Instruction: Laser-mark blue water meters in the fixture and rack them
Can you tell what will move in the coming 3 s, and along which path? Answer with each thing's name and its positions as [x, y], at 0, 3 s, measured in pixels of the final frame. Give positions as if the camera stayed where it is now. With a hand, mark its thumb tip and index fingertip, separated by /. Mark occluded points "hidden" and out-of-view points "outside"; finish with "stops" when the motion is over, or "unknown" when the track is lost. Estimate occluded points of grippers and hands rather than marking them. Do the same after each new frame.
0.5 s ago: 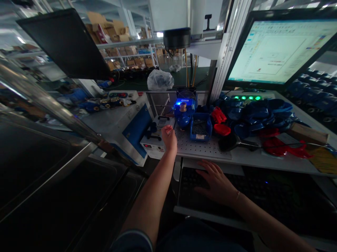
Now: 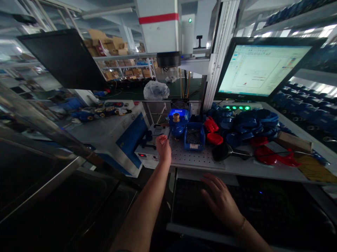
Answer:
right hand: [203, 191]/[200, 181] [243, 154]/[235, 148]

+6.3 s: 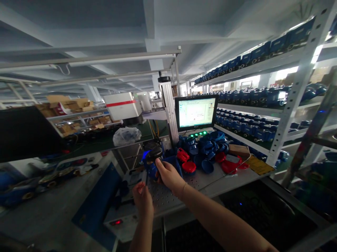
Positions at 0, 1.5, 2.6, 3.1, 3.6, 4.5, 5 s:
black handheld barcode scanner: [154, 152] [153, 156] [153, 156] [153, 156] [153, 156] [187, 188] [188, 185]
left hand: [145, 185]/[142, 183] [145, 185]/[142, 183] [145, 185]/[141, 183] [145, 185]/[141, 183] [145, 185]/[141, 183] [146, 185]/[142, 183] [160, 167]/[145, 164]
right hand: [155, 158]/[155, 169] [154, 161]/[154, 173] [154, 160]/[154, 172] [154, 160]/[154, 171] [152, 162]/[153, 173] [192, 191]/[188, 186] [195, 185]/[190, 177]

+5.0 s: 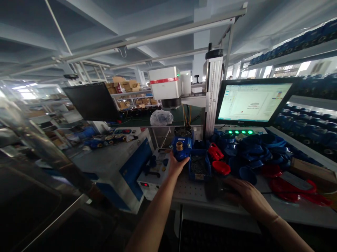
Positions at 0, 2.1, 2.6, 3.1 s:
right hand: [226, 192]/[221, 180] outside/[154, 188] outside/[160, 198] outside/[165, 210]

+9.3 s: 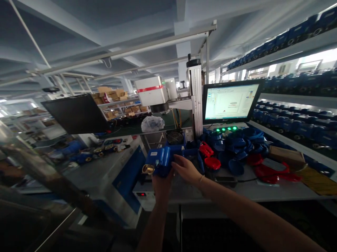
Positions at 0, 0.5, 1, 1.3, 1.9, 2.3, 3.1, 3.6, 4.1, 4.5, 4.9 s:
blue water meter with brass fitting: [160, 162] [172, 150] [172, 148] [172, 151] [172, 152] [172, 150] [170, 149] [171, 150] [171, 149] [171, 149] [172, 155]
right hand: [171, 164]/[172, 155] [176, 148]/[176, 150] [178, 147]/[177, 150] [178, 146]/[178, 149] [195, 222]/[193, 227] [183, 197]/[179, 193] [172, 171]/[175, 163] [174, 172]/[176, 163] [173, 170]/[176, 162] [173, 170]/[175, 162] [172, 182]/[173, 173]

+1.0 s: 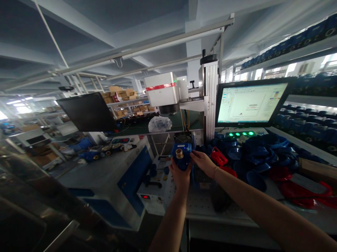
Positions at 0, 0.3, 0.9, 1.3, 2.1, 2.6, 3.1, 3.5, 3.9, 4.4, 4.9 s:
blue water meter with brass fitting: [182, 155] [181, 157] [180, 159] [180, 156] [179, 155] [180, 156] [180, 155] [179, 155] [181, 165] stops
right hand: [188, 153]/[187, 155] [188, 152]/[188, 155] [206, 246]/[204, 251] [193, 214]/[188, 208] [181, 181]/[184, 170] [183, 181]/[184, 170] [182, 180]/[184, 169] [182, 180]/[184, 169] [181, 195]/[181, 181] outside/[218, 242] outside/[215, 251]

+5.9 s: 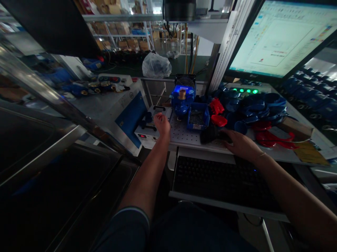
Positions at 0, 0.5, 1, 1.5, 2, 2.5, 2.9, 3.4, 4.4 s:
black handheld barcode scanner: [213, 134] [216, 114] [204, 66] [195, 84] [191, 84] [191, 85] [192, 82] [193, 79] [190, 83]
right hand: [223, 141]/[221, 131] [226, 126]/[228, 116] [194, 86]/[195, 91] [189, 92]/[190, 105] [185, 94]/[186, 104] [185, 95]/[187, 104] [186, 94]/[187, 104] [191, 82]/[189, 100] [190, 87]/[188, 104]

